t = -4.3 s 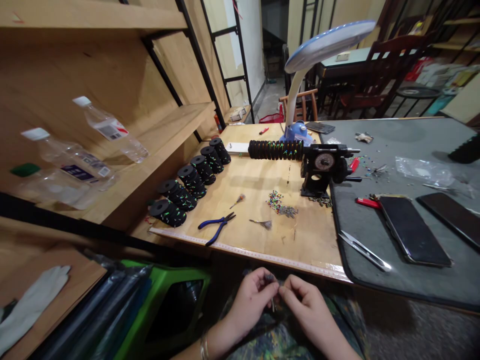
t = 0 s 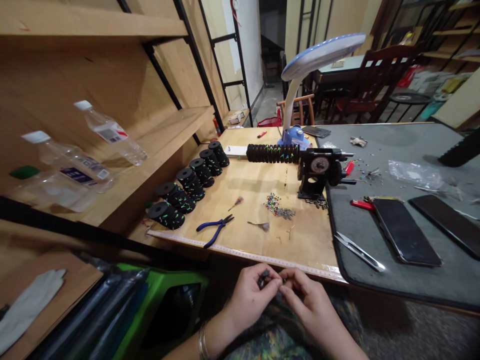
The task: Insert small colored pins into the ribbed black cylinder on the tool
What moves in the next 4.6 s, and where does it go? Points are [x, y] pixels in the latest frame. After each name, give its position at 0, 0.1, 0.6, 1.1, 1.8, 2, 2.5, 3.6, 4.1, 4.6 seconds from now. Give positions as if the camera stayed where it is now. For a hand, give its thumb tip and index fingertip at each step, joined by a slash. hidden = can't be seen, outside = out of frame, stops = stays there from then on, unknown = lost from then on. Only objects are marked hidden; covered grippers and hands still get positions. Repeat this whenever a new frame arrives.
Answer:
bundle of thin metal pins with white stem: [265, 278] [266, 275] [270, 288] [272, 288] [273, 286] [268, 283] [267, 282] [272, 289] stops
left hand: [280, 279]/[280, 286] [280, 280]/[278, 279] [282, 282]/[275, 286] [284, 284]/[277, 289] [285, 283]/[278, 288] [282, 278]/[275, 285] [281, 278]/[274, 285] [282, 295]/[281, 293] [283, 298]/[281, 295] [280, 294]/[282, 297]
right hand: [280, 284]/[277, 285] [281, 284]/[282, 293] [285, 279]/[287, 291] [283, 278]/[285, 289] [283, 278]/[284, 289] [283, 279]/[289, 292] [278, 286]/[286, 298] [288, 273]/[289, 286] stops

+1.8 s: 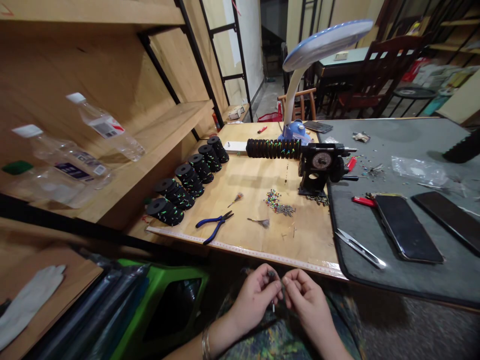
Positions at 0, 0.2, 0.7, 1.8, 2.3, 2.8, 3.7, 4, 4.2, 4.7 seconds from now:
bundle of thin metal pins with white stem: [273, 283] [269, 280] [268, 278] [272, 285] [274, 286] [273, 285] [266, 263] [249, 253] [252, 257] [267, 267]
left hand: [286, 280]/[278, 285] [282, 275]/[276, 282] [281, 275]/[275, 282] [282, 292]/[282, 289] [283, 294]/[282, 292] [280, 291]/[282, 293] [269, 263]/[277, 268] [254, 247]/[261, 252] [258, 252]/[265, 255] [286, 267]/[283, 273]
right hand: [284, 275]/[285, 285] [283, 276]/[289, 289] [278, 282]/[287, 295] [288, 269]/[290, 282] [289, 270]/[291, 280] [289, 270]/[291, 280] [286, 290]/[289, 302] [297, 284]/[301, 299] [299, 282]/[303, 296] [295, 280]/[299, 293]

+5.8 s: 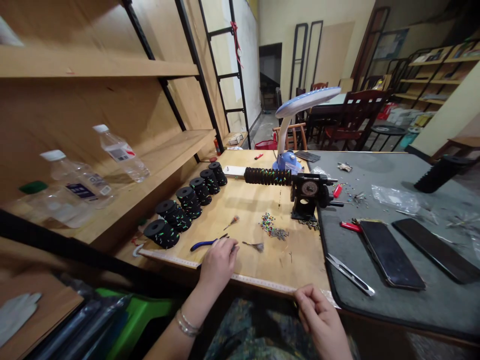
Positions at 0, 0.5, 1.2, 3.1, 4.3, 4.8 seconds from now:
fan-shaped bundle of thin metal pins: [256, 246] [256, 246] [260, 246] [169, 342] [270, 312] [264, 312]
left hand: [235, 246]/[238, 247] [239, 236]/[241, 232] [252, 245]/[264, 244] [182, 351]/outside [280, 314]/[269, 319] [281, 312]/[274, 316]
right hand: [298, 290]/[296, 304] [303, 289]/[300, 303] [299, 293]/[294, 307] [277, 304]/[277, 319] [275, 307]/[276, 317] [277, 305]/[279, 318]

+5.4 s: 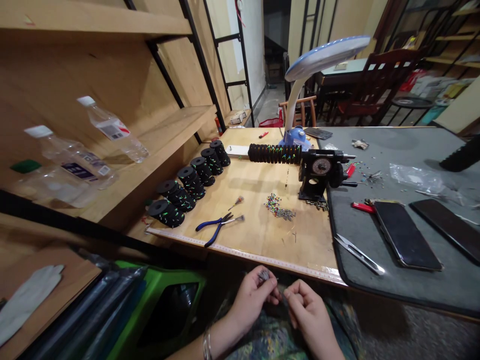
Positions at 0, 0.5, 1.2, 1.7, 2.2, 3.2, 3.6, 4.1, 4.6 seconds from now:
fan-shaped bundle of thin metal pins: [265, 277] [267, 281] [272, 289] [273, 292] [271, 288] [242, 276] [244, 276] [226, 270] [233, 267]
left hand: [280, 277]/[274, 283] [277, 279]/[276, 286] [278, 289]/[280, 295] [280, 293]/[283, 300] [281, 291]/[280, 298] [266, 280]/[261, 286] [267, 284]/[261, 289] [248, 278]/[245, 282] [259, 275]/[253, 281]
right hand: [284, 286]/[287, 302] [282, 289]/[287, 304] [284, 284]/[284, 296] [291, 279]/[291, 289] [288, 283]/[288, 293] [278, 288]/[272, 281] [275, 279]/[273, 289] [290, 246]/[285, 250] [293, 249]/[286, 247]

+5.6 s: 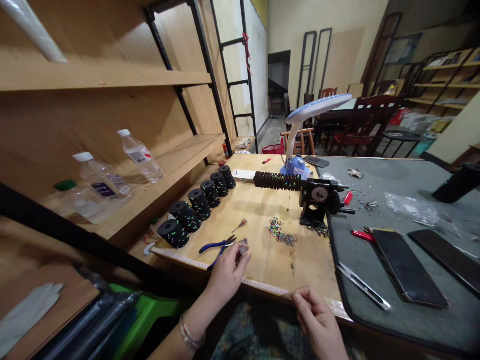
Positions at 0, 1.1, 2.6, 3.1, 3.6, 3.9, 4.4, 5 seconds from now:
fan-shaped bundle of thin metal pins: [243, 248] [253, 227] stops
silver thread snips: [365, 287] [365, 287] [307, 333] [308, 332] [309, 329] [310, 327] [318, 324] [359, 291]
left hand: [248, 254]/[249, 252] [300, 288]/[297, 286] [295, 301]/[294, 307] [293, 302]/[295, 311] [295, 306]/[299, 317] [295, 306]/[302, 320] [297, 308]/[303, 320] [275, 292]/[276, 296]
right hand: [294, 292]/[292, 305] [299, 287]/[296, 299] [309, 318]/[294, 339] [308, 318]/[294, 341] [310, 313]/[297, 334] [308, 314]/[296, 335] [318, 314]/[309, 338] [281, 305]/[273, 278]

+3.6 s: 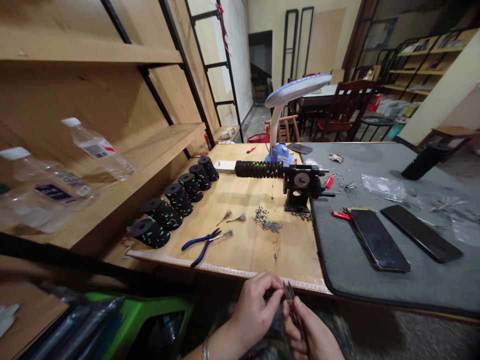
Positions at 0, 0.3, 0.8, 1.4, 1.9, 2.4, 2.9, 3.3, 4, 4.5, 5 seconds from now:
silver thread snips: [293, 309] [294, 308] [301, 304] [337, 268] stops
left hand: [281, 290]/[284, 299] [281, 289]/[287, 301] [283, 291]/[288, 301] [260, 279]/[261, 283] [220, 264]/[223, 269] [223, 302]/[229, 308] [233, 304]/[238, 289] [230, 298]/[235, 282] [226, 296]/[230, 275] [223, 295]/[228, 273] [221, 291]/[230, 270]
right hand: [294, 294]/[283, 314] [292, 296]/[282, 315] [301, 294]/[294, 316] [266, 291]/[258, 266] [253, 278]/[254, 291] [249, 274]/[250, 285] [247, 274]/[246, 282] [241, 273]/[240, 279] [240, 271]/[237, 277] [235, 271]/[235, 278] [249, 271]/[249, 280]

